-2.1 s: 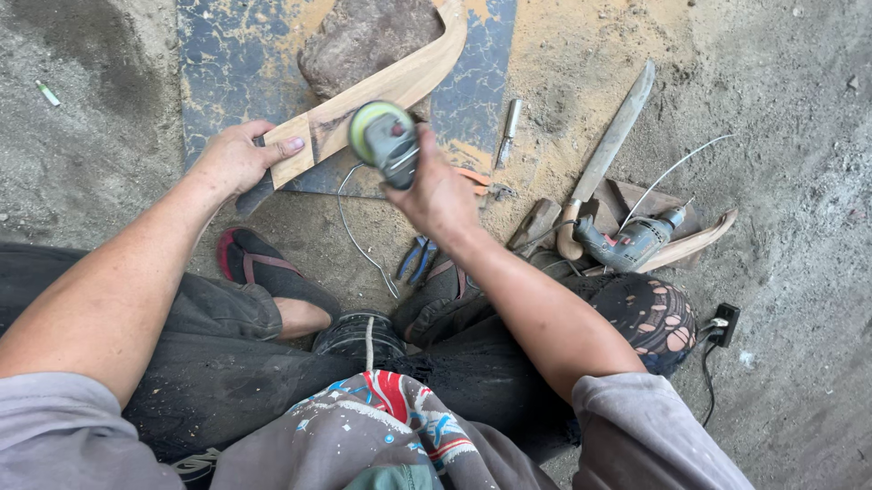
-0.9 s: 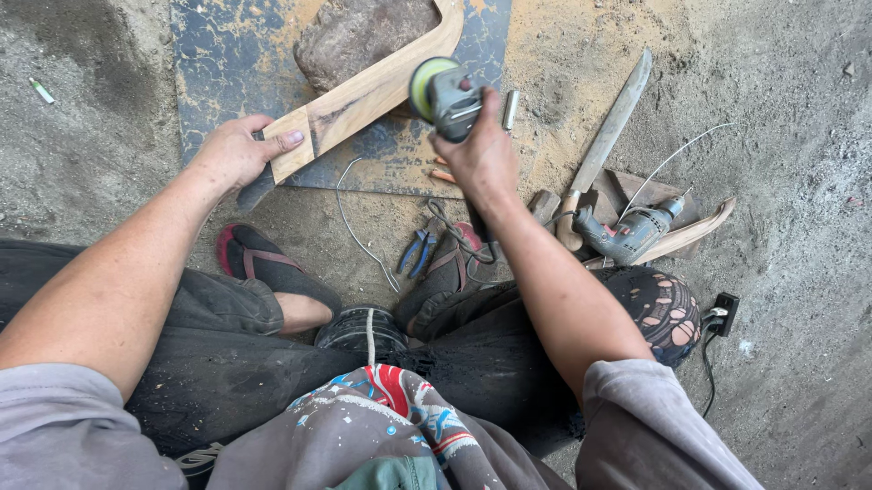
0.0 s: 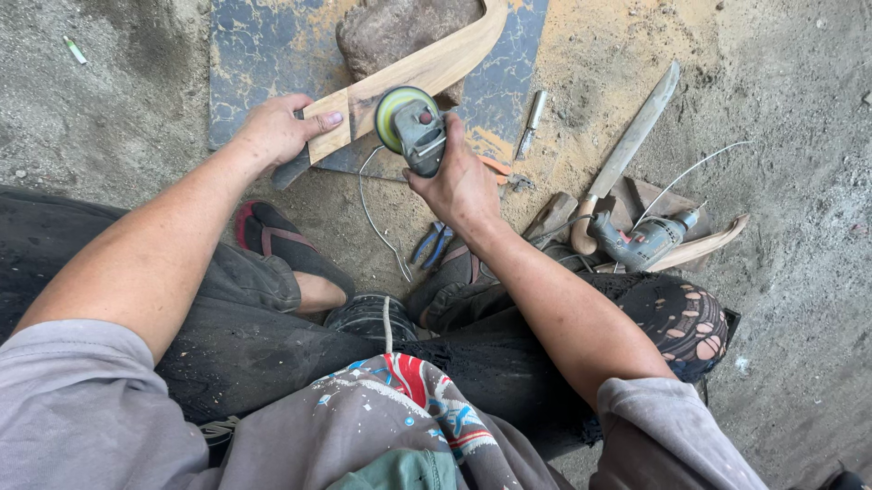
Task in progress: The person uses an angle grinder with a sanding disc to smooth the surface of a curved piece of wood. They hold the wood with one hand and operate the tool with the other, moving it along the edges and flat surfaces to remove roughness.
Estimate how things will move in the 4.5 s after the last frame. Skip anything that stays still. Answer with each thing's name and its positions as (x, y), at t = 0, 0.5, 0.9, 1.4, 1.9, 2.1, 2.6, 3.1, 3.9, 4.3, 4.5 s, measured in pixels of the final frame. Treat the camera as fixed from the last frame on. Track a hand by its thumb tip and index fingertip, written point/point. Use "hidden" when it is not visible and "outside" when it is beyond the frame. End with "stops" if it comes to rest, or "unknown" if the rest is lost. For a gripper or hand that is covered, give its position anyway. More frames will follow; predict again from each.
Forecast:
angle grinder with yellow sanding disc: (425, 150) (408, 165) (454, 136) (416, 161) (499, 108) (457, 128) (472, 122) (500, 100) (471, 121) (420, 148) (485, 114)
right hand: (408, 178)/(452, 111) (393, 190)/(433, 120) (431, 158)/(486, 101) (405, 184)/(444, 120) (472, 123)/(531, 76) (438, 148)/(487, 88) (449, 144)/(506, 87) (468, 112)/(536, 57) (449, 147)/(503, 94) (412, 168)/(454, 108) (459, 132)/(520, 80)

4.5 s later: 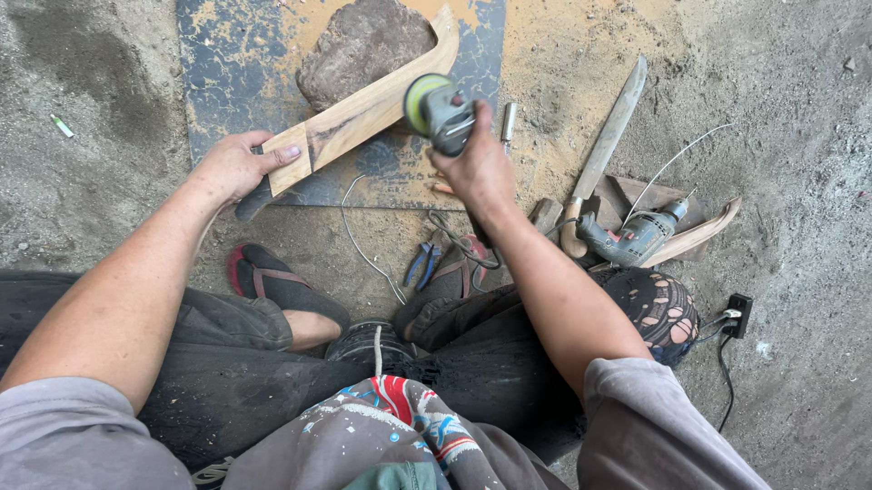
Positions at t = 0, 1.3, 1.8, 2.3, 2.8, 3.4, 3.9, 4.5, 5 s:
curved wooden sheath with black end: (357, 117) (316, 126) (308, 126) (301, 125) (287, 114) (277, 108) (281, 101) (275, 96) (272, 97)
angle grinder with yellow sanding disc: (452, 133) (455, 132) (438, 141) (453, 115) (459, 90) (466, 55) (450, 105) (468, 80) (467, 65)
left hand: (308, 149)/(287, 140) (245, 156)/(225, 140) (236, 148)/(219, 132) (229, 142)/(213, 130) (221, 120)/(196, 97) (212, 112)/(185, 88) (232, 109)/(199, 82) (236, 99)/(209, 71) (219, 96)/(199, 69)
right hand: (430, 154)/(482, 97) (433, 153)/(485, 95) (423, 165)/(466, 104) (431, 134)/(483, 77) (433, 105)/(488, 50) (438, 66)/(492, 8) (427, 126)/(476, 64) (445, 103)/(497, 45) (437, 81)/(489, 19)

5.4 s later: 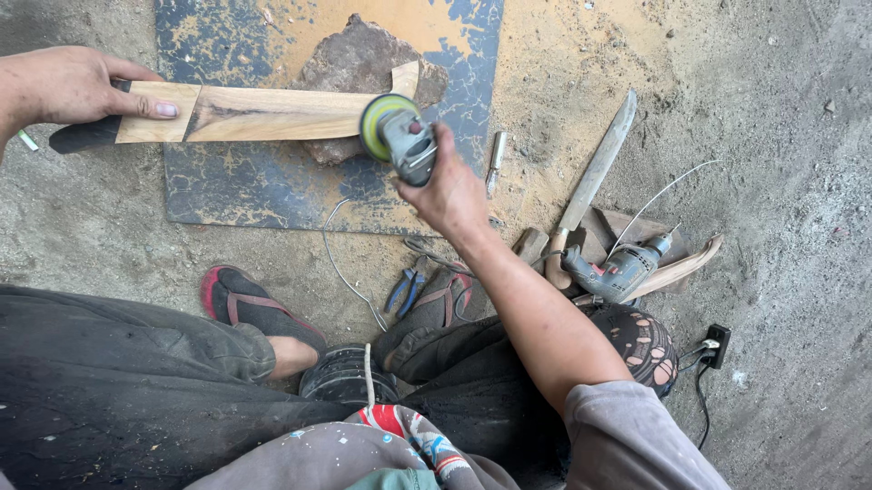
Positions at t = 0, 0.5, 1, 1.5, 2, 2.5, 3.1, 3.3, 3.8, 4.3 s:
curved wooden sheath with black end: (262, 114) (256, 115) (261, 117) (273, 133) (291, 149) (336, 146) (348, 157) (364, 153) (351, 153) (352, 149)
angle grinder with yellow sanding disc: (414, 159) (460, 104) (454, 112) (345, 181) (460, 149) (379, 192) (381, 180) (408, 167) (413, 170) (417, 174)
left hand: (213, 117)/(183, 81) (218, 118)/(193, 84) (195, 119)/(173, 83) (216, 149)/(189, 111) (223, 177)/(197, 164) (287, 212)/(273, 202) (307, 233)/(288, 205) (318, 243)/(303, 211) (315, 193)/(303, 188) (315, 177)/(310, 189)
right hand: (400, 185)/(442, 123) (432, 121)/(489, 69) (428, 128)/(485, 78) (337, 212)/(369, 143) (433, 166)/(492, 114) (352, 217)/(400, 147) (352, 206)/(400, 136) (372, 190)/(428, 122) (379, 192)/(437, 126) (383, 195)/(441, 130)

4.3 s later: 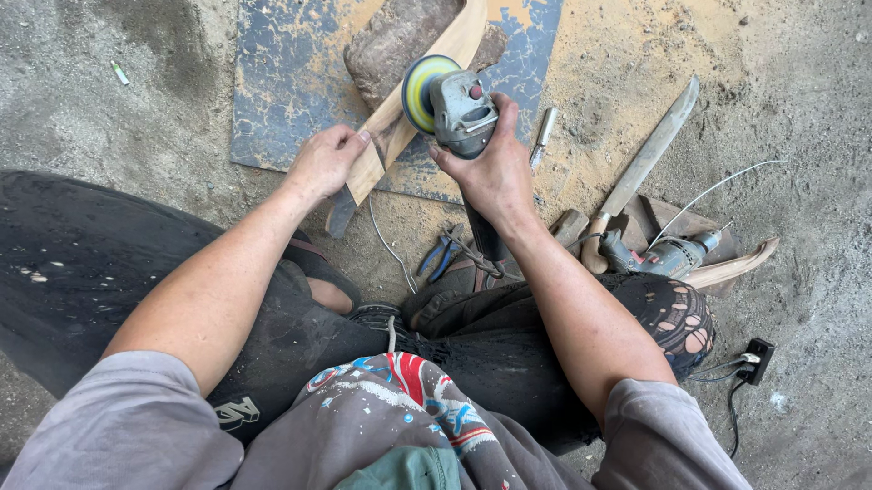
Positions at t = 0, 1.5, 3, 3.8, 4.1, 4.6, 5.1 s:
curved wooden sheath with black end: (405, 112) (406, 98) (379, 120) stops
angle grinder with yellow sanding disc: (467, 135) (419, 152) (484, 96) (478, 94) (411, 145) (440, 121) (432, 122)
left hand: (368, 134)/(360, 148) (358, 166)/(358, 127) (321, 181)/(314, 141) (320, 175)/(311, 132) stops
right hand: (432, 152)/(496, 92) (403, 179)/(443, 106) (451, 114)/(511, 56) (445, 113)/(505, 53) (400, 173)/(437, 101) (422, 151)/(473, 83) (414, 150)/(464, 83)

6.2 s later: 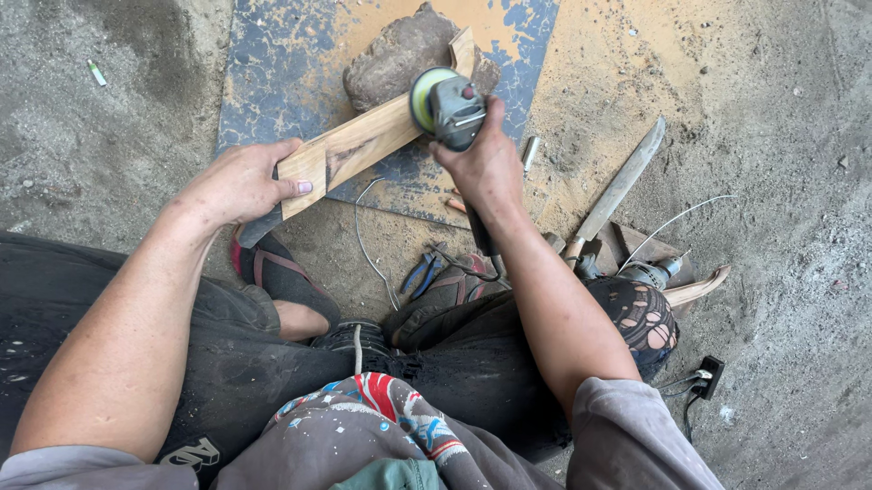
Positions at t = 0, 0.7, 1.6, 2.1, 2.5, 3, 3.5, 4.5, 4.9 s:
curved wooden sheath with black end: (371, 136) (368, 134) (350, 71) (365, 97) (356, 127) (327, 158) (335, 162) (348, 43) (337, 105)
angle grinder with yellow sanding disc: (459, 128) (480, 120) (538, 97) (595, 115) (585, 117) (490, 135) (492, 131) (592, 129) (568, 135)
left hand: (312, 188)/(302, 143) (303, 188)/(296, 145) (377, 172)/(369, 150) (418, 128)/(404, 87) (338, 172)/(307, 124) (306, 212)/(262, 168) (331, 187)/(295, 168) (353, 139)/(325, 81) (316, 50)/(360, 69)
right hand: (434, 149)/(493, 95) (452, 136)/(510, 92) (501, 93)/(585, 62) (555, 102)/(647, 78) (545, 113)/(635, 83) (462, 151)/(525, 106) (458, 142)/(524, 102) (571, 115)/(645, 102) (544, 121)/(617, 95)

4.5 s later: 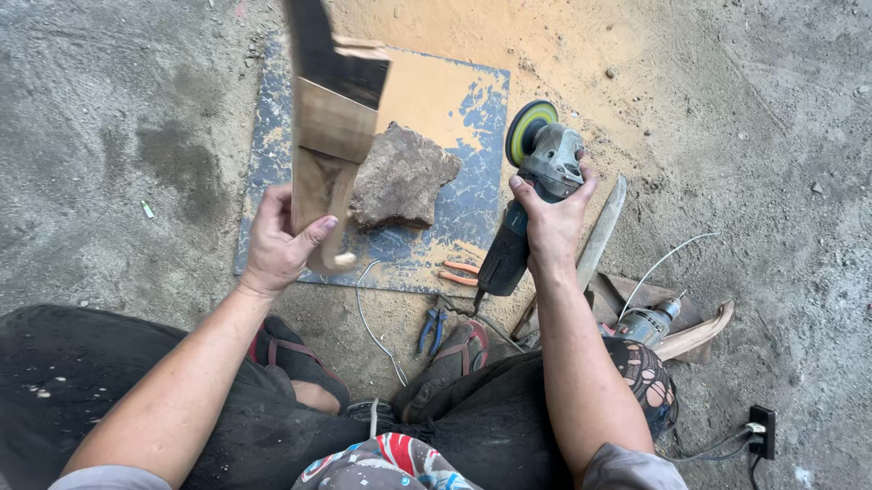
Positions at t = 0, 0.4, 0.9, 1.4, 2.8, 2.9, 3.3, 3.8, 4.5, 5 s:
curved wooden sheath with black end: (327, 157) (321, 200) (344, 212) (346, 223) (344, 253) stops
angle grinder with yellow sanding disc: (540, 191) (520, 198) (508, 201) (501, 203) (438, 219) (438, 219) (443, 210) (440, 222) (443, 214) (447, 205)
left hand: (337, 224)/(313, 186) (300, 163)/(339, 173) (348, 189)/(363, 187) (379, 206)/(364, 188) (393, 228)/(378, 250) (393, 228)/(380, 249) (397, 227)/(385, 240) (393, 227)/(380, 246) (396, 227)/(386, 241) (394, 226)/(386, 242)
right hand: (516, 182)/(579, 163) (495, 190)/(554, 162) (482, 194)/(538, 166) (477, 197)/(528, 169) (418, 234)/(457, 184) (418, 235)/(458, 184) (424, 227)/(463, 174) (418, 237)/(461, 191) (423, 230)/(462, 180) (420, 214)/(464, 167)

